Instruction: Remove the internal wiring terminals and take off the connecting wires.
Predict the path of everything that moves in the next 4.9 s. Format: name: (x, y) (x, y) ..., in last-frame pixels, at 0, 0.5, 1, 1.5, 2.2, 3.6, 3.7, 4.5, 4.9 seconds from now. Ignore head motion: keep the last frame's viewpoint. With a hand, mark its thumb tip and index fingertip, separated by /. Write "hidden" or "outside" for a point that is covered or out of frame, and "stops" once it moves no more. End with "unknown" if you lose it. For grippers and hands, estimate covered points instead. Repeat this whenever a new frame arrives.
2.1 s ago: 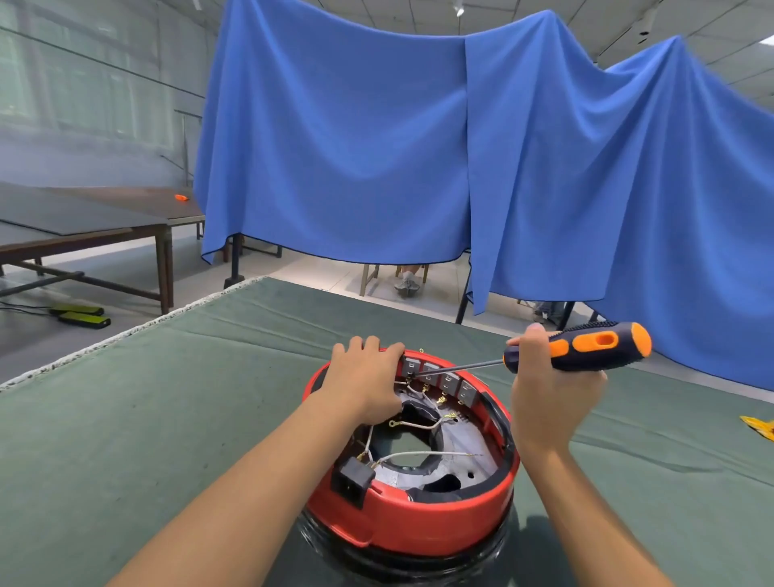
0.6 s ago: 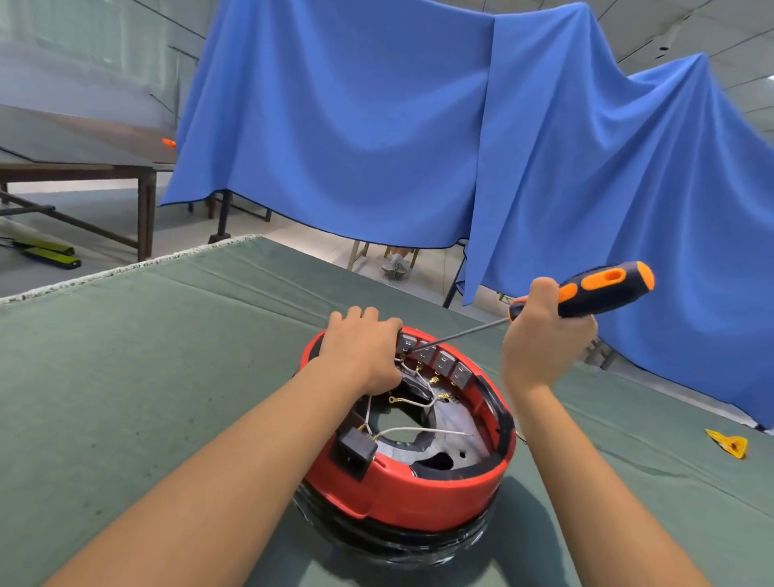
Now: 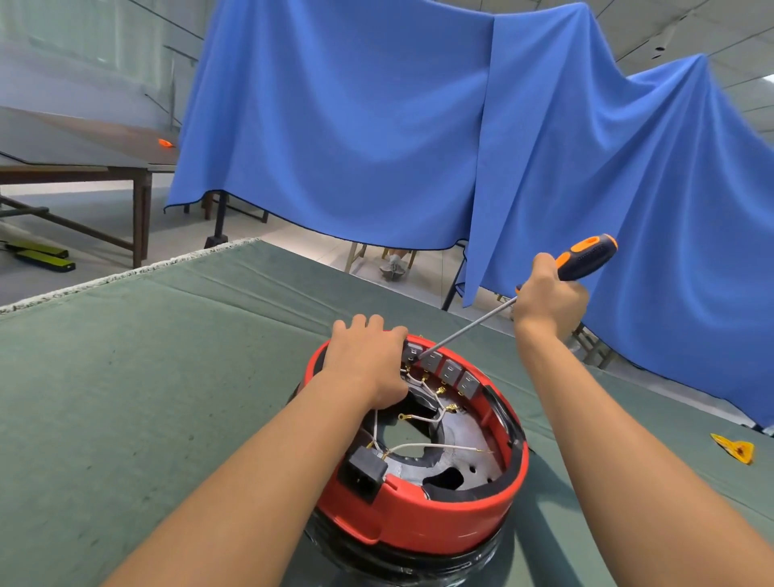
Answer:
screwdriver with black and orange handle: (527, 294) (548, 322) (523, 283) (538, 299) (521, 300) (573, 358) (581, 361) (596, 364) (641, 368)
round red and black cooker body: (417, 462) (412, 461) (415, 457) (411, 456) (410, 456) (411, 449) (408, 445) (425, 486) (457, 484)
left hand: (402, 372)/(404, 322) (399, 369)/(404, 322) (401, 370)/(402, 326) (394, 367)/(400, 316) (389, 360)/(392, 341) (329, 375)/(333, 364) (338, 365)/(338, 351) (349, 362)/(354, 358) (463, 378)/(479, 364)
right hand: (541, 261)/(534, 280) (556, 294)/(533, 316) (531, 255)/(527, 274) (548, 268)/(538, 287) (540, 268)/(533, 286) (606, 329)/(581, 342) (616, 332)/(591, 344) (631, 330)/(614, 349) (669, 332)/(642, 351)

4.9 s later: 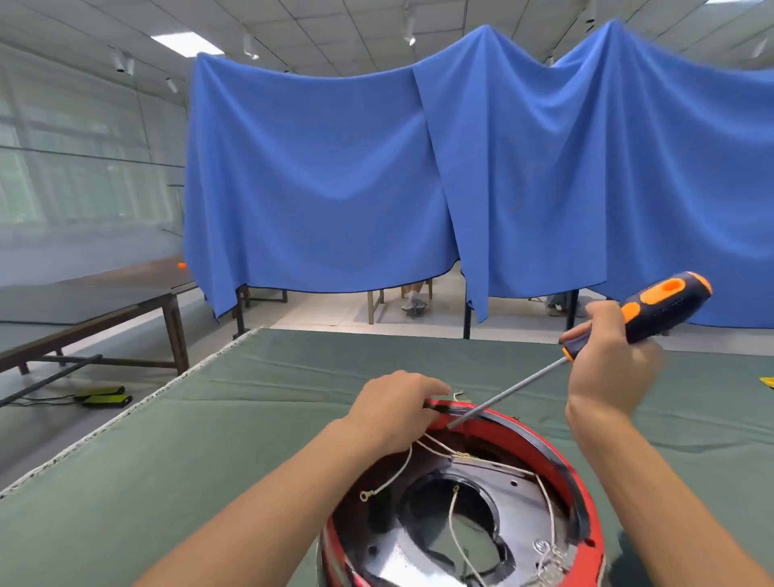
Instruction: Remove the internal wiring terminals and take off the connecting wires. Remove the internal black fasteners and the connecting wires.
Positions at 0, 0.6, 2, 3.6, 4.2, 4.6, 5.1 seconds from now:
screwdriver with black and orange handle: (578, 351) (571, 349) (493, 425) (452, 504) (405, 515) (400, 522) (393, 532)
round red and black cooker body: (462, 514) (471, 529) (454, 530) (443, 498) (454, 488) stops
left hand: (440, 406)/(456, 387) (387, 418)/(402, 419) (376, 413)/(397, 397) (361, 418)/(388, 397) (361, 423)/(379, 399) stops
right hand: (592, 308)/(571, 335) (591, 298)/(567, 308) (485, 442)/(486, 414) (445, 493)/(471, 527) (407, 521)/(403, 536) unknown

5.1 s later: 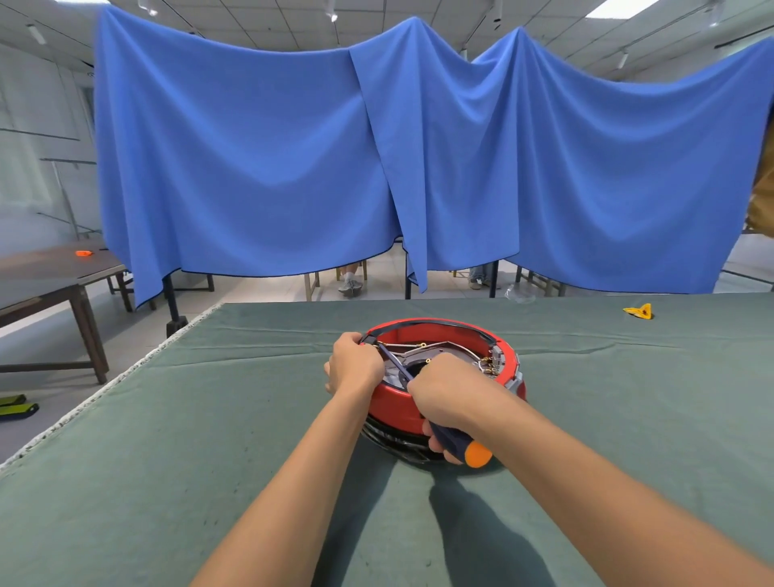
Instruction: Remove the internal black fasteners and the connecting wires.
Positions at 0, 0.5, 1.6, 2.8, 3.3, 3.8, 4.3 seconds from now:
screwdriver with black and orange handle: (421, 391) (399, 403) (469, 329) (473, 323) (465, 329) (461, 320) (471, 346)
round red and black cooker body: (438, 391) (440, 387) (455, 427) (455, 423) (455, 416) (452, 415) (393, 401)
short white wire with brass terminals: (410, 346) (410, 346) (410, 346) (430, 301) (348, 358) hidden hidden
left hand: (360, 350)/(366, 337) (359, 349)/(364, 337) (403, 333)/(409, 319) (400, 308)/(406, 314) (335, 354)/(333, 359) (360, 357)/(362, 358) (354, 328)/(356, 318)
right hand: (418, 388)/(414, 405) (380, 403)/(398, 419) (464, 343)/(462, 334) (463, 339)/(464, 329) (460, 345)/(456, 334) (446, 326)/(452, 325) (458, 351)/(467, 357)

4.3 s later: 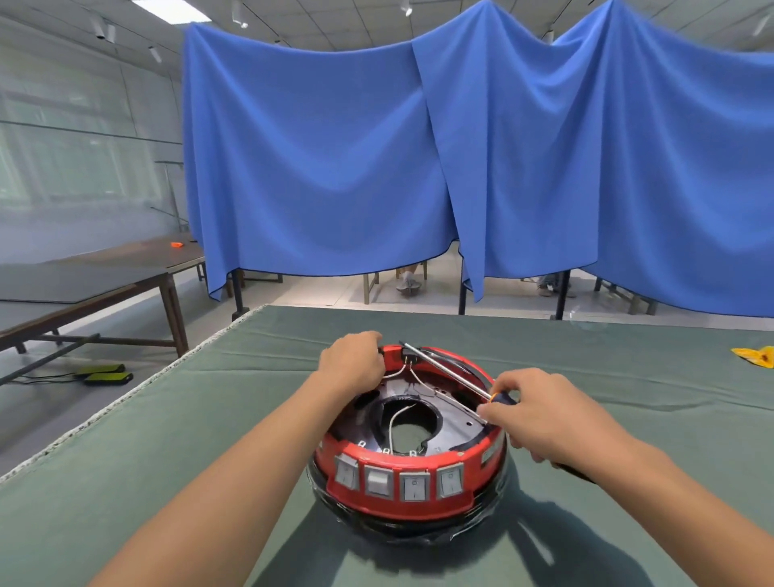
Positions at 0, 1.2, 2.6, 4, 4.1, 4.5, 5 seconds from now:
screwdriver with black and orange handle: (498, 399) (509, 408) (526, 378) (522, 372) (521, 376) (516, 386) (521, 367)
left hand: (372, 354)/(378, 340) (404, 358)/(404, 361) (399, 362)/(402, 340) (401, 365)/(395, 369) stops
right hand: (480, 404)/(492, 413) (497, 396)/(519, 422) (511, 347)/(543, 386) (520, 350)/(547, 381) (521, 355)/(545, 385) (534, 374)/(532, 390) (515, 342)/(546, 373)

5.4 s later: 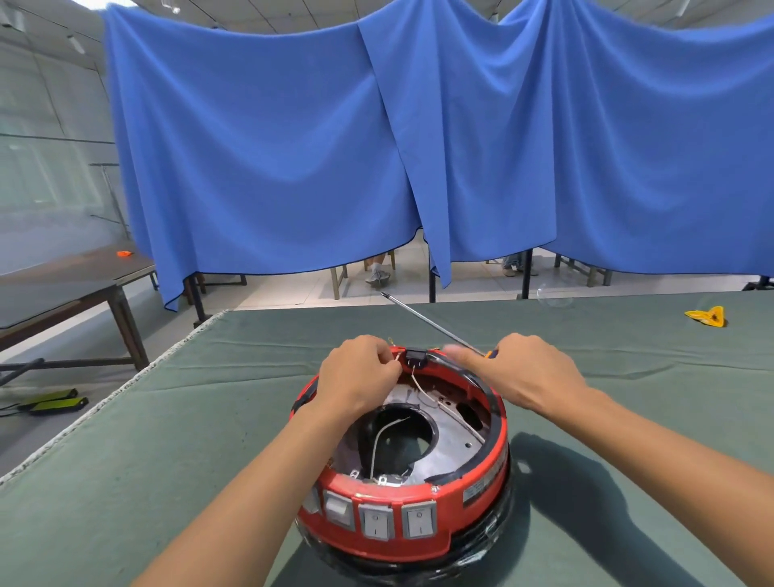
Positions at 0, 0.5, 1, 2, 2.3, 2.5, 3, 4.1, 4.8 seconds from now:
screwdriver with black and orange handle: (486, 356) (471, 350) (471, 350) (507, 392) (506, 396) (510, 395) (501, 397) (514, 374) (518, 356)
round red and black cooker body: (403, 462) (402, 455) (402, 454) (398, 450) stops
curved white wire with ring terminal: (392, 353) (302, 338) (283, 388) stops
left hand: (392, 360)/(390, 374) (302, 335)/(312, 345) (342, 351)/(355, 351) (377, 370)/(388, 354) (380, 370)/(380, 348) (379, 375)/(385, 365) (375, 370)/(377, 353) (372, 370)/(384, 349) (372, 372)/(383, 351)
right hand: (443, 345)/(509, 381) (450, 361)/(464, 346) (446, 357)/(464, 351) (487, 376)/(539, 400) (488, 375)/(534, 404) (490, 375)/(538, 405) (486, 376)/(519, 405) (516, 351)/(533, 375) (509, 332)/(545, 357)

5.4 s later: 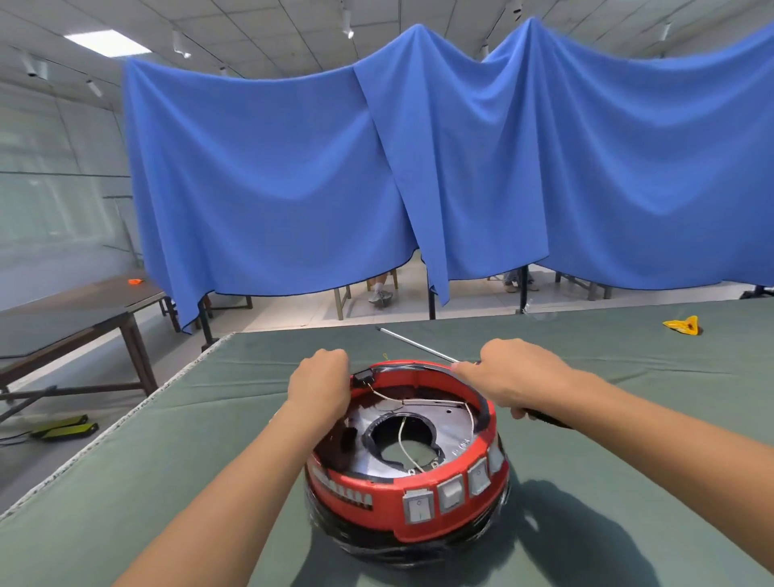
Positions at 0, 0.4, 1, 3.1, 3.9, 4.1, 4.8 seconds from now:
screwdriver with black and orange handle: (474, 367) (444, 397) (442, 407) (413, 443) (366, 458) (379, 448) (494, 343)
round red and black cooker body: (408, 460) (404, 424) (408, 422) (411, 412) (421, 405) (420, 402) (416, 415)
left hand: (326, 377)/(335, 378) (325, 404)/(322, 407) (336, 376)/(348, 366) (333, 380)/(341, 370) (336, 381)/(346, 373) (336, 382)/(343, 374) (444, 409)/(442, 389)
right hand: (454, 361)/(494, 390) (424, 382)/(468, 405) (421, 391)/(461, 409) (405, 444)/(412, 468) (355, 443)/(345, 473) (363, 441)/(369, 467) (483, 350)/(489, 356)

